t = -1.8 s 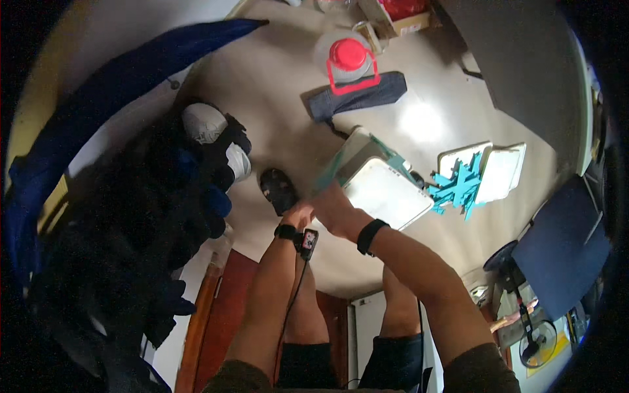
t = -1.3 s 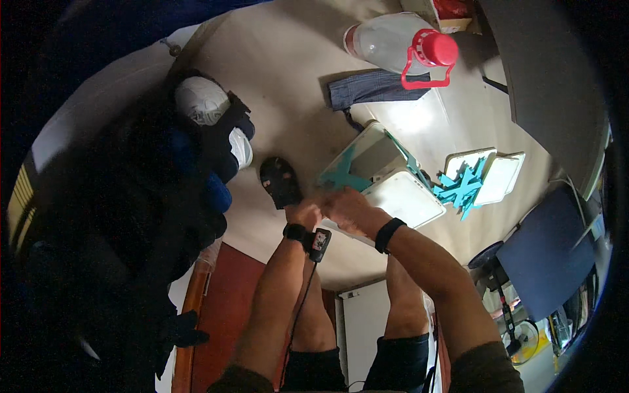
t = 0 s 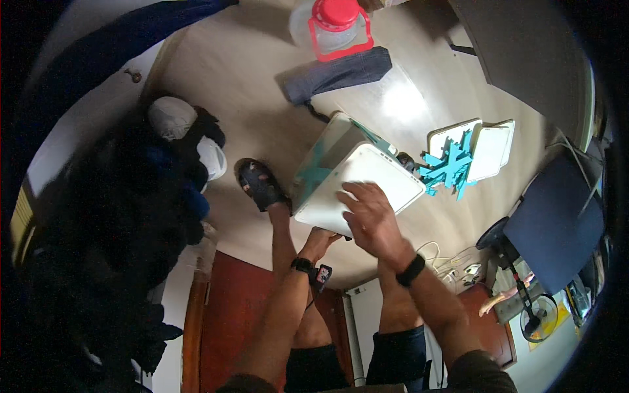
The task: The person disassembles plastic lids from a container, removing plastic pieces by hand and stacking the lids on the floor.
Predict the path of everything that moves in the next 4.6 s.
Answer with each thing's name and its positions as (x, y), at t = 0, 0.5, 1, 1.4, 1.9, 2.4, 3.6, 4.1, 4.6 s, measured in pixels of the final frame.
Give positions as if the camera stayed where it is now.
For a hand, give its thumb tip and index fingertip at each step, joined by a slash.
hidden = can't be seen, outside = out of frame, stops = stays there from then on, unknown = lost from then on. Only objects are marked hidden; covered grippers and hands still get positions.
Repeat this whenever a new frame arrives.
white plastic lid: (356, 189) (359, 193) (358, 183) (355, 172) (430, 192) (481, 160) stops
gray drawer bin with contents: (339, 145) (339, 145) (339, 145) (339, 145) (339, 145) (343, 166) (354, 206) (239, 157) (235, 118)
teal X-shaped plastic brace: (412, 170) (412, 170) (412, 170) (412, 170) (412, 170) (412, 170) (412, 170) (412, 170) (398, 189)
left hand: (337, 221)/(337, 213) (351, 225)/(362, 227) (371, 224)/(365, 209) (367, 205)/(376, 210) (353, 226)/(364, 239) (312, 223)/(302, 224) (293, 230)/(289, 214) (208, 190)/(205, 193) (196, 132)/(192, 131)
right hand: (349, 215)/(342, 196) (374, 225)/(378, 223) (375, 210)/(368, 214) (379, 213)/(373, 216) (454, 237)/(451, 233) (412, 212)/(404, 207) (351, 247)/(355, 246) (352, 225)/(351, 219) (380, 185)/(372, 185)

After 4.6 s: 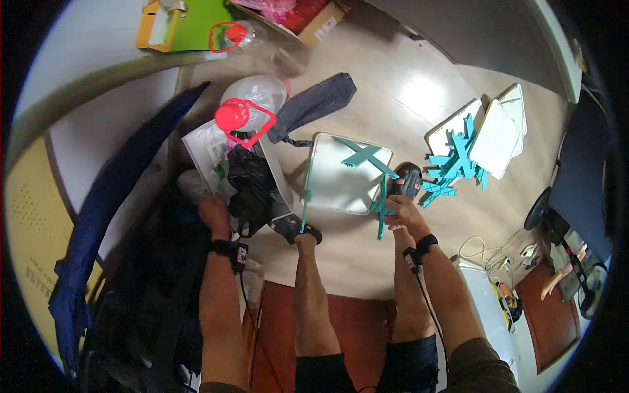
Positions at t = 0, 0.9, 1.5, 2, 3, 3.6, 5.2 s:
white plastic lid: (347, 175) (356, 218) (426, 315) outside outside outside (332, 385)
teal X-shaped plastic brace: (382, 207) (377, 271) (466, 379) hidden (535, 357) hidden hidden
teal X-shaped plastic brace: (308, 196) (354, 158) (506, 249) (497, 294) (471, 361) (456, 332) (442, 309)
teal X-shaped plastic brace: (364, 155) (421, 209) (502, 371) hidden hidden hidden outside
left hand: (215, 193)/(212, 193) (329, 268)/(317, 249) (415, 366)/(382, 355) (546, 356)/(518, 377) outside unknown
right hand: (386, 199)/(382, 199) (405, 240)/(388, 250) (498, 297)/(459, 321) (515, 389)/(528, 378) (516, 293)/(511, 293) (424, 299)/(415, 273) (449, 289)/(446, 286)

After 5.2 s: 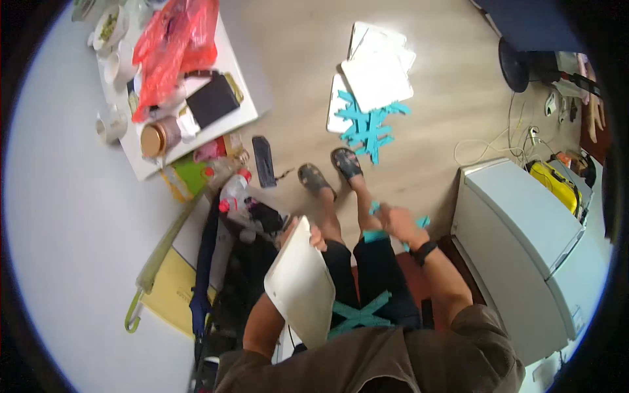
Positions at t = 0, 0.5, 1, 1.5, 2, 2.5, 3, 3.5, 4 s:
white plastic lid: (300, 285) (298, 276) (324, 243) (257, 276) (241, 287) (242, 288) (240, 296) (239, 298) (252, 292)
teal X-shaped plastic brace: (361, 316) (362, 303) (352, 300) (345, 329) (356, 360) (359, 354) (355, 355) (358, 349) (369, 351)
left hand: (293, 217)/(310, 233) (287, 214)/(298, 228) (320, 207)/(327, 208) (276, 223)/(297, 227) (277, 208)/(307, 217) (285, 212)/(310, 223) (277, 221)/(300, 231) (260, 228)/(286, 232) (275, 224)/(298, 226)
right hand: (377, 213)/(381, 211) (340, 286)/(343, 273) (370, 298)/(345, 286) (340, 332)/(327, 306) (338, 273)/(341, 265) (344, 267)/(348, 269) (329, 270)/(333, 272) (331, 261)/(329, 256) (343, 268)/(331, 258)

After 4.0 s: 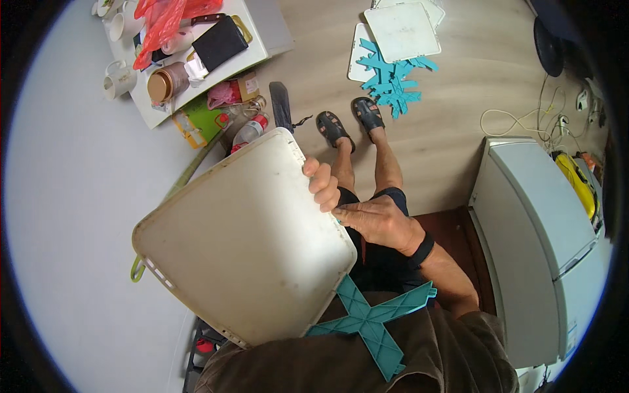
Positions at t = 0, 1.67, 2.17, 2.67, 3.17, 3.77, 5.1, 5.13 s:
white plastic lid: (248, 241) (246, 240) (245, 244) (245, 246) (248, 246) (243, 245) (325, 199) (332, 196)
teal X-shaped plastic brace: (364, 319) (364, 312) (362, 308) (361, 307) (359, 309) (352, 303) (371, 225) (374, 223)
left hand: (277, 169)/(302, 171) (283, 170)/(303, 175) (273, 172)/(294, 181) (278, 178)/(296, 181) (277, 181)/(296, 182) (272, 181)/(287, 184) (356, 184)/(346, 154) (348, 189)/(341, 162)
right hand: (349, 222)/(337, 209) (337, 217)/(341, 216) (328, 219)/(330, 217) (327, 222)/(329, 220) (328, 224)/(331, 224) (319, 223)/(323, 222) (335, 230)/(341, 218) (337, 229)/(344, 218)

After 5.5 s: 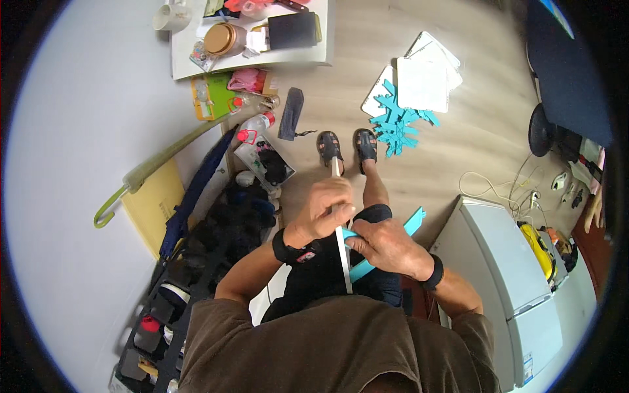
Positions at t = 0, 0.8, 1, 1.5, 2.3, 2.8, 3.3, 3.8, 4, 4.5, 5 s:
white plastic lid: (341, 228) (356, 233) (355, 231) (350, 229) (344, 234) (350, 224) (347, 218) (343, 221) (337, 221) stops
teal X-shaped plastic brace: (378, 250) (386, 268) (384, 267) (378, 269) (378, 251) (379, 242) (378, 233) (376, 233) (373, 232) (377, 242) (410, 220)
left hand: (356, 215)/(344, 207) (370, 233)/(361, 225) (368, 231)/(358, 223) (360, 230)/(350, 223) (353, 207)/(355, 185) (344, 269)/(343, 221) (342, 260)/(343, 223) (341, 267)/(346, 232) (329, 199)/(339, 179) (355, 171)/(342, 180) (342, 177)/(327, 180)
right hand: (348, 241)/(358, 234) (361, 258)/(362, 249) (358, 256)/(361, 245) (351, 253)/(356, 246) (352, 267)/(345, 257) (362, 257)/(361, 252) (361, 244)/(360, 238) (366, 256)/(353, 244) (360, 232)/(353, 211) (343, 215)/(346, 208) (382, 196)/(382, 192)

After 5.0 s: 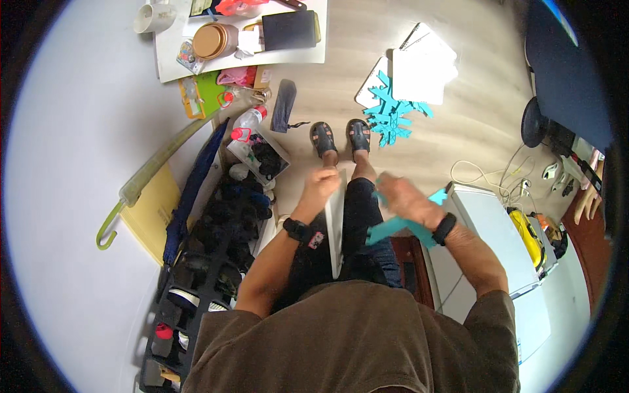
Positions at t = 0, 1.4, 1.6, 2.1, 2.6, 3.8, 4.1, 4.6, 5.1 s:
white plastic lid: (335, 223) (382, 222) (421, 245) (469, 245) (482, 274) (471, 309) (466, 282) (429, 221) (411, 211)
teal X-shaped plastic brace: (406, 219) (425, 152) (425, 152) (425, 152) (425, 152) (425, 152) (425, 152) hidden hidden
left hand: (341, 181)/(327, 184) (291, 206)/(268, 171) (398, 211)/(405, 175) (467, 216)/(459, 199) (464, 250)/(497, 238) (449, 319)/(460, 321) (441, 293)/(454, 293) (295, 201)/(296, 197) (378, 217)/(378, 196)
right hand: (379, 197)/(380, 193) (418, 239)/(417, 229) (449, 248)/(444, 234) (480, 278)/(478, 243) (457, 317)/(474, 281) (450, 329)/(465, 310) (452, 310)/(469, 282) (439, 246)/(441, 227) (437, 236)/(435, 219)

